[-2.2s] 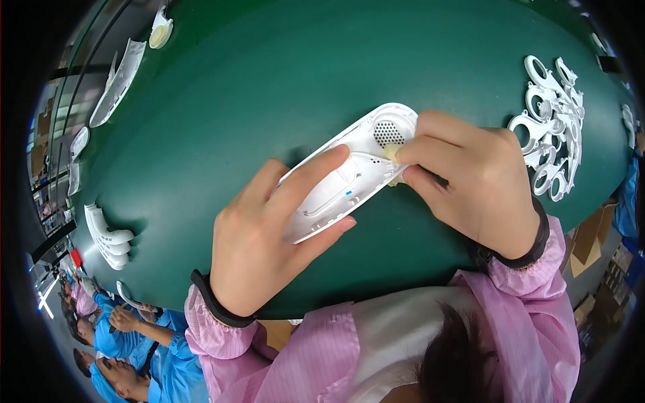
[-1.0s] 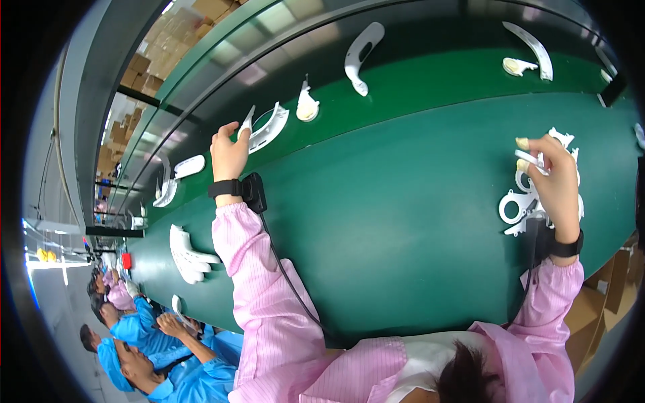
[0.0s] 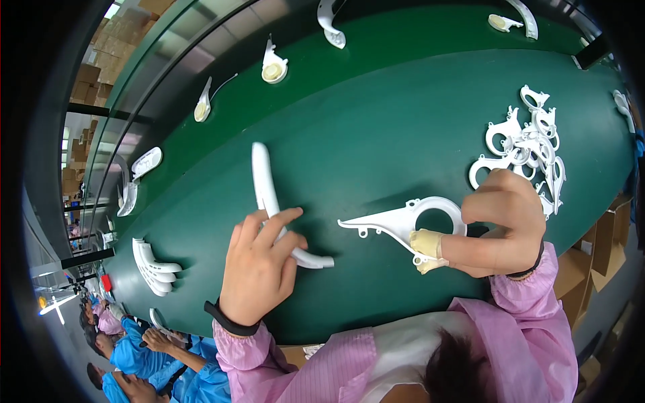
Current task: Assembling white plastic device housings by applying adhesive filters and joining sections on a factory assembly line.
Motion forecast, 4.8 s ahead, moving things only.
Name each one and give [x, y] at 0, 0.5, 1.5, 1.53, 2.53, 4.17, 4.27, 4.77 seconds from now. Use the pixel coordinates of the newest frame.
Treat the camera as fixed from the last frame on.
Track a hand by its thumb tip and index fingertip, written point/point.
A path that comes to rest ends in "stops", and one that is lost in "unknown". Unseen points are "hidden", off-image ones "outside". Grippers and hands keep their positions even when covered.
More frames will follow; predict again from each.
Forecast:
white curved housing shell: [269, 207] [294, 206] [347, 234] [349, 232] [356, 239] stops
white plastic ring bracket: [408, 222] [388, 191] [378, 208] [380, 207] [375, 216] stops
left hand: [283, 255]/[293, 242] [304, 245]/[275, 199] [332, 261]/[317, 210] [337, 261]/[317, 209] [354, 279]/[340, 227] [346, 275]/[345, 216] [340, 276]/[342, 222] [335, 272]/[340, 223]
right hand: [435, 240]/[428, 235] [414, 218]/[405, 195] [408, 220]/[399, 211] [407, 219]/[397, 210] [400, 248]/[394, 220] [382, 250]/[381, 211] [380, 264]/[381, 218] [403, 238]/[394, 223]

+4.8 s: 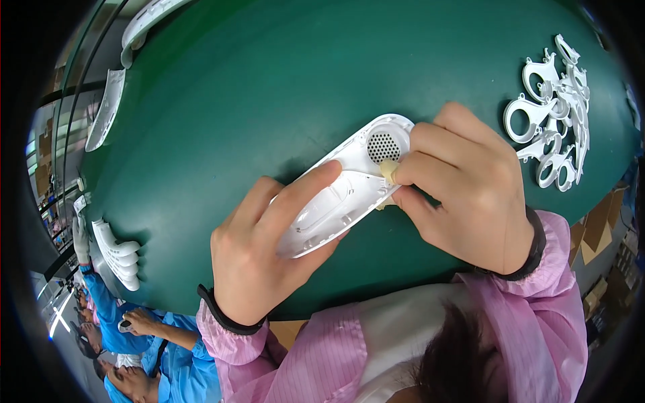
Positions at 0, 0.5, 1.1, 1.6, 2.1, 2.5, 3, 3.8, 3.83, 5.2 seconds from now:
white curved housing shell: [343, 188] [342, 188] [241, 43] hidden hidden hidden hidden hidden hidden hidden
white curved housing shell: [148, 20] [148, 20] [148, 20] outside outside [281, 154] [290, 186] [308, 230] [312, 230] [321, 232]
white plastic ring bracket: [371, 156] [342, 146] [270, 4] hidden hidden hidden hidden hidden hidden hidden
white plastic ring bracket: hidden [529, 117] [529, 117] [509, 130] [470, 122] [470, 136] [453, 146] [427, 119] [428, 122] [345, 191]
left hand: [316, 234]/[319, 169] [304, 222]/[309, 166] [233, 112]/[208, 36] outside [176, 59]/[155, 13] [279, 220]/[239, 186] [298, 240]/[265, 188] [307, 269]/[285, 230] [309, 272]/[289, 233] [312, 284]/[308, 222]
right hand: [411, 189]/[404, 171] [377, 200]/[383, 193] [520, 111]/[517, 70] [516, 120]/[508, 90] [477, 110]/[488, 43] [507, 130]/[474, 82] [483, 156]/[443, 131] [468, 136]/[460, 117] [463, 138]/[459, 121] [389, 220]/[381, 200]

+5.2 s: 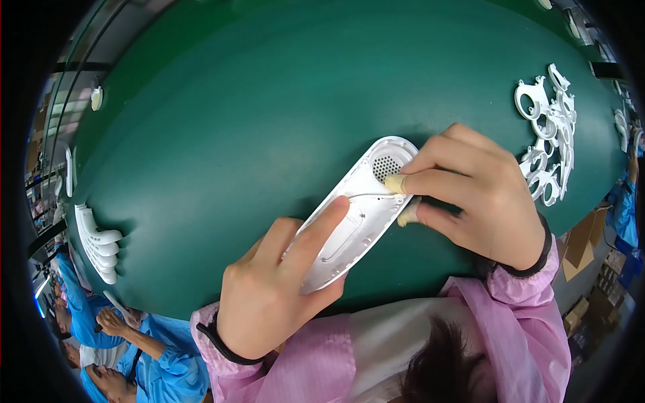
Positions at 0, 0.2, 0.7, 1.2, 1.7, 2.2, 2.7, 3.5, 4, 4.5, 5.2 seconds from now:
white curved housing shell: [351, 214] [351, 214] [140, 26] outside stops
white curved housing shell: outside outside outside outside outside [294, 204] [333, 214] [346, 214] [355, 218] [346, 210] [336, 208]
white plastic ring bracket: [533, 99] [533, 99] [533, 99] [512, 86] [488, 115] [485, 118] [487, 112] [415, 152] [397, 187] [382, 169] [369, 162]
left hand: [326, 274]/[338, 204] [324, 274]/[340, 205] [145, 40]/[143, 14] outside outside [313, 169]/[288, 94] [305, 236]/[317, 181] [320, 240]/[312, 229] [328, 248]/[323, 230] [313, 234]/[320, 195] [322, 260]/[322, 169]
right hand: [410, 209]/[410, 187] [416, 202]/[414, 191] [528, 107]/[538, 73] [515, 112]/[512, 82] [500, 125]/[500, 95] [498, 125]/[498, 99] [501, 125]/[502, 110] [439, 178]/[452, 154] [442, 202]/[436, 186] [428, 182]/[423, 168] [382, 238]/[389, 185]

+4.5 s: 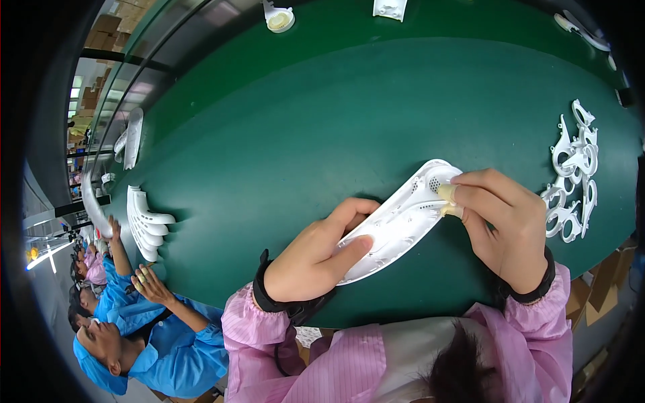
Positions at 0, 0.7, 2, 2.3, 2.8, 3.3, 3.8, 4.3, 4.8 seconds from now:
white curved housing shell: [396, 224] [393, 218] [405, 208] [397, 215] [369, 140] outside stops
white curved housing shell: [133, 137] [133, 137] [133, 137] [133, 137] [133, 137] [133, 137] [154, 101] [163, 88] [160, 86]
white plastic ring bracket: [426, 193] [418, 187] [424, 171] [419, 181] [362, 108] hidden hidden hidden hidden
white plastic ring bracket: hidden hidden hidden hidden hidden hidden [560, 135] [609, 188] [616, 237]
left hand: [369, 238]/[378, 210] [374, 259]/[384, 188] [383, 245]/[402, 195] [379, 256]/[398, 197] [331, 195]/[323, 124] [210, 52]/[205, 36] [170, 102]/[155, 89] [168, 106]/[160, 98] [166, 98]/[157, 91]
right hand: [459, 205]/[455, 193] [422, 246]/[430, 204] [451, 197]/[446, 185] [444, 207]/[426, 198] [494, 190]/[499, 146] [574, 193]/[577, 150] [565, 155]/[574, 119] [602, 190]/[609, 178] [618, 250]/[622, 237]

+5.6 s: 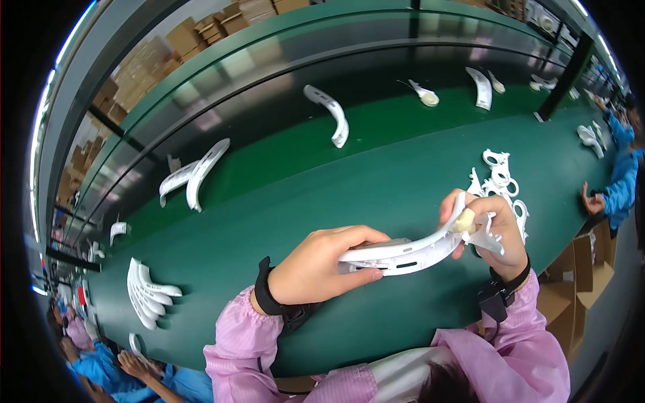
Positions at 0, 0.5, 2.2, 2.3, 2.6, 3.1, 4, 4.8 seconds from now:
white housing shell with silver plate: [408, 254] [337, 269] [295, 309] [296, 309] [304, 297] [303, 294] [306, 289] [314, 262]
white plastic ring bracket: [482, 236] [435, 216] [355, 344] [355, 345] [372, 326] [367, 325] [389, 312] [372, 333]
left hand: [377, 279]/[389, 239] [350, 261]/[365, 245] [305, 312]/[317, 297] [303, 313]/[315, 298] [305, 324]/[314, 264] [300, 325]/[303, 279] [319, 305]/[301, 261] [358, 216]/[342, 188]
right hand: [463, 236]/[457, 231] [417, 219]/[408, 216] [358, 324]/[349, 324] [358, 325]/[347, 323] [352, 304]/[355, 290] [347, 303]/[361, 298] [378, 300]/[388, 299] [371, 325]/[369, 318]

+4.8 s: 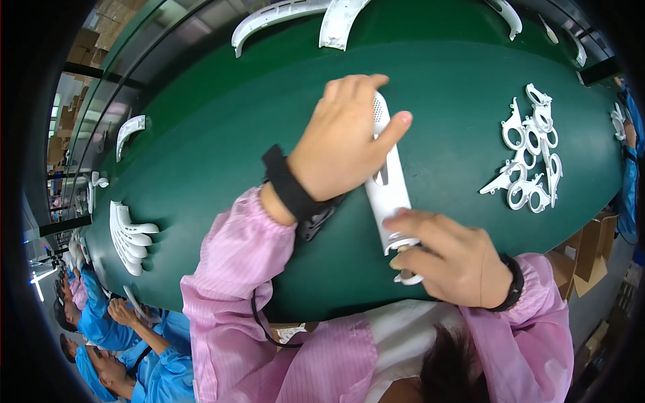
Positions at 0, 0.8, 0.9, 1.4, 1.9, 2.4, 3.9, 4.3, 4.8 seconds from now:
white housing shell with silver plate: [386, 176] [382, 186] [383, 187] [376, 180] [376, 148] [352, 167] [280, 238] [265, 246] [307, 196]
white plastic ring bracket: [408, 276] [386, 306] [387, 305] [480, 182] [449, 184] [449, 184] hidden hidden hidden
left hand: [402, 121]/[379, 84] [399, 109]/[383, 103] [397, 108]/[376, 98] [386, 181]/[345, 138] [373, 185]/[349, 141] [363, 218]/[342, 165] [346, 286]/[298, 120] [344, 294]/[308, 133] [328, 305]/[313, 180]
right hand: [410, 265]/[409, 258] [397, 282]/[405, 275] [402, 286]/[407, 281] [490, 170]/[483, 134] [397, 180]/[434, 89] [340, 235]/[365, 131] [377, 240]/[360, 189] [379, 247]/[376, 232] [385, 255]/[391, 197]

